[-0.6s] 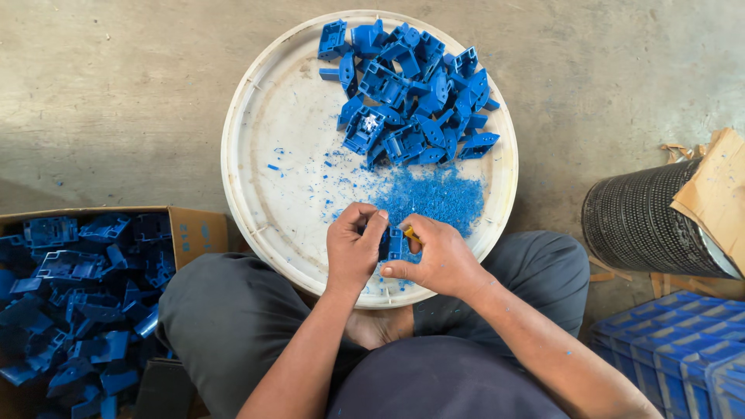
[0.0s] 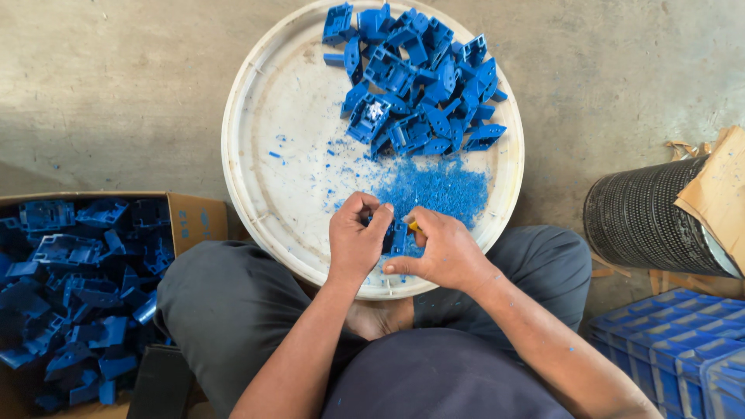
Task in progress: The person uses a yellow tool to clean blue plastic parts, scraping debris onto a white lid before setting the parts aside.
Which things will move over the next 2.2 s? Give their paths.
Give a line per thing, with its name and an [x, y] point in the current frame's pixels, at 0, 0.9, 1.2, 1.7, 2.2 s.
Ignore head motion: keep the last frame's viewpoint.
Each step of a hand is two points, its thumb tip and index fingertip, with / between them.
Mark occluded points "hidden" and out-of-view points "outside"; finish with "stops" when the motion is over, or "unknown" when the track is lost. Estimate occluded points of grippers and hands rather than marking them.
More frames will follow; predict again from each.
yellow scraping tool: [413, 226] [408, 250] [406, 253] [408, 222] [405, 236]
right hand: [385, 276]/[410, 227] [381, 267]/[418, 258] [381, 264]/[413, 256] [378, 269]/[402, 220] [377, 265]/[413, 244]

